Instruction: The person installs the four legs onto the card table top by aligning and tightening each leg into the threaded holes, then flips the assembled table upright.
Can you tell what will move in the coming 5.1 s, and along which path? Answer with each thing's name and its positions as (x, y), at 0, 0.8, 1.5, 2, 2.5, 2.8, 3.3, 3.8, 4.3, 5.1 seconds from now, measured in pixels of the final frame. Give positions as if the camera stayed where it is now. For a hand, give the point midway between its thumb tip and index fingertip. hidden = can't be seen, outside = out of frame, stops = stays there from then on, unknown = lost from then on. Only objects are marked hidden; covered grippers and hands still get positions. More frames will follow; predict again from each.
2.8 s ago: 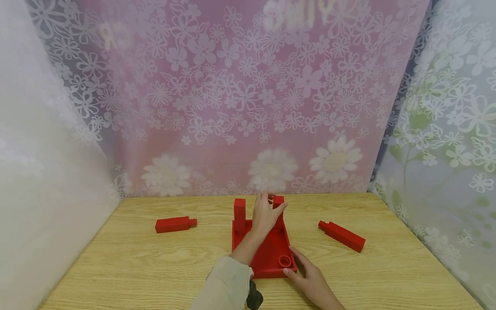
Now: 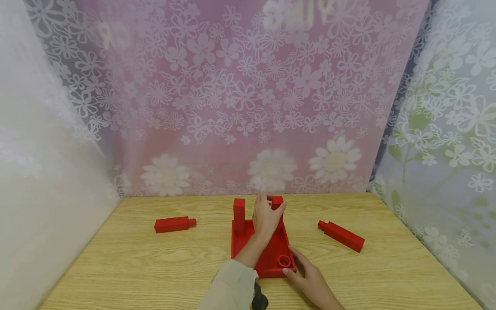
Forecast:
left hand: (285, 199) (285, 197) (286, 200) (285, 199) (286, 197) (285, 200) (286, 201) (285, 201) (285, 201) (260, 186)

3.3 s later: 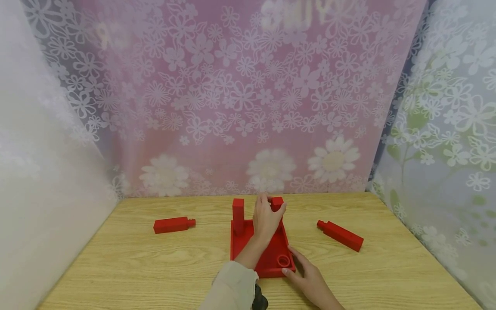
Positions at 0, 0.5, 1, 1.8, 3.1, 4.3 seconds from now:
left hand: (285, 201) (284, 201) (284, 201) (259, 186) (173, 217) (172, 219)

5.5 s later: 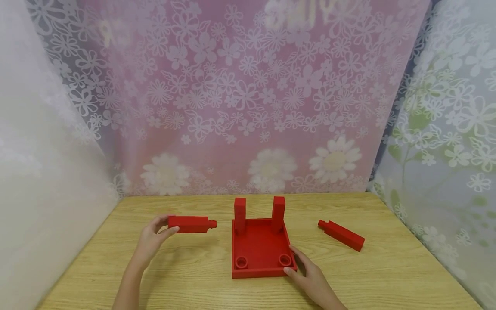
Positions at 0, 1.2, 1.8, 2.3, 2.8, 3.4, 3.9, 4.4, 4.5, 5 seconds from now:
red square table leg: (191, 224) (215, 233) (223, 237) (228, 241) (234, 245) (239, 247) stops
left hand: (183, 221) (208, 224) (220, 224) (231, 228) (240, 233) (248, 235) stops

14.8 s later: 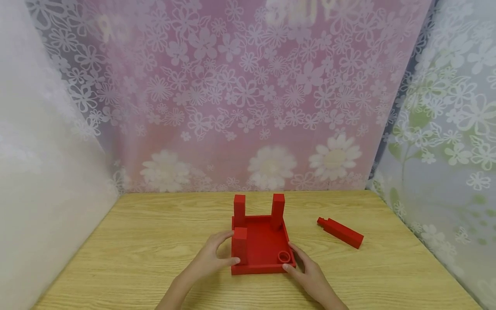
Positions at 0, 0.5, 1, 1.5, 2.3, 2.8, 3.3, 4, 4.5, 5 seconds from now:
red square table leg: (341, 232) (341, 232) (341, 232) (341, 232) (341, 232) (341, 232) (342, 231) (336, 231) (325, 233) (318, 238)

